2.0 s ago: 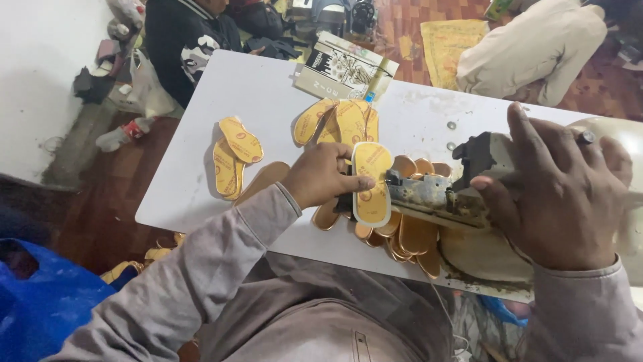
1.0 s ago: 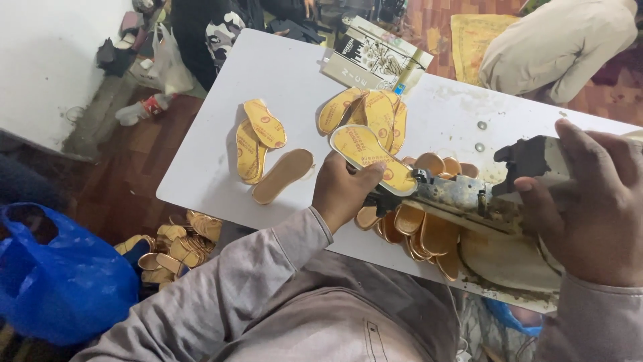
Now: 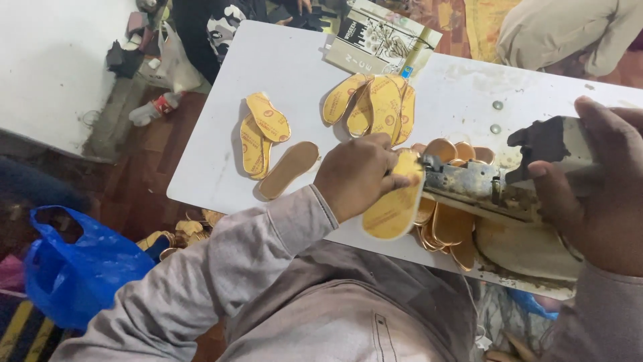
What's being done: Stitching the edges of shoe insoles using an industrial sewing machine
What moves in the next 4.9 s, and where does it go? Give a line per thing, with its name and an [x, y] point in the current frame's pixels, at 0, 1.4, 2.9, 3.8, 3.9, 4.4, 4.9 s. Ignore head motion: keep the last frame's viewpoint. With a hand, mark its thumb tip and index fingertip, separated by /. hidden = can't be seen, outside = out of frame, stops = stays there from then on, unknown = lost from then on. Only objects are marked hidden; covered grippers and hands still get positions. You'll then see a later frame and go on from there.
yellow-backed gold insole with white edging: [394, 195] [391, 151] [262, 268] [315, 205] [303, 195] stops
tan-gold insole: [288, 169] [288, 169] [288, 169] [324, 164] [334, 172] [286, 219] [286, 219]
left hand: [416, 182]/[382, 178] [408, 153]/[405, 130] [322, 182]/[356, 210] [320, 179]/[321, 166] [333, 179]/[336, 165] [308, 194]/[304, 157] [199, 170]/[277, 83]
right hand: [542, 166]/[589, 102] [532, 158]/[580, 105] [358, 256]/[360, 272] [357, 222]/[370, 244] [352, 229]/[363, 248] [350, 244]/[318, 212] [313, 295]/[296, 216]

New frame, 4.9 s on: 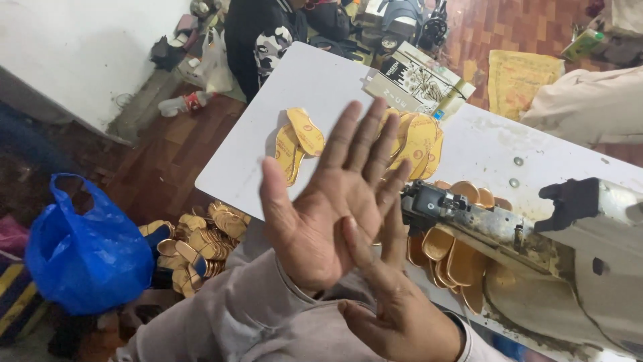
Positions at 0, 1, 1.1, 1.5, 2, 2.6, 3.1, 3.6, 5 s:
left hand: [263, 165]/[353, 103] [303, 255]/[347, 140] [327, 266]/[352, 150] [372, 273]/[397, 133] [402, 225]/[402, 233] [409, 226]/[410, 191] [378, 183]/[398, 171] [349, 188]/[336, 130] [410, 217]/[436, 219]
right hand: [341, 303]/[346, 223] [383, 222]/[406, 174] [429, 222]/[417, 159] [411, 243]/[379, 237] [406, 246]/[395, 247] [402, 256]/[394, 248] [378, 266]/[386, 277] [371, 268]/[356, 262] [407, 226]/[401, 213]

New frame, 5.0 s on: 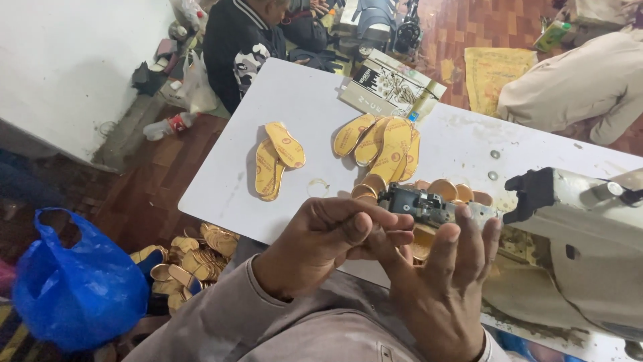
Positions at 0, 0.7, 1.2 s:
yellow printed insole: [284, 145] [284, 145] [283, 127]
left hand: [368, 221]/[396, 221] [313, 153]/[294, 177] [278, 125]/[270, 112]
right hand: [378, 229]/[366, 217] [413, 246]/[425, 216] [450, 262]/[436, 230]

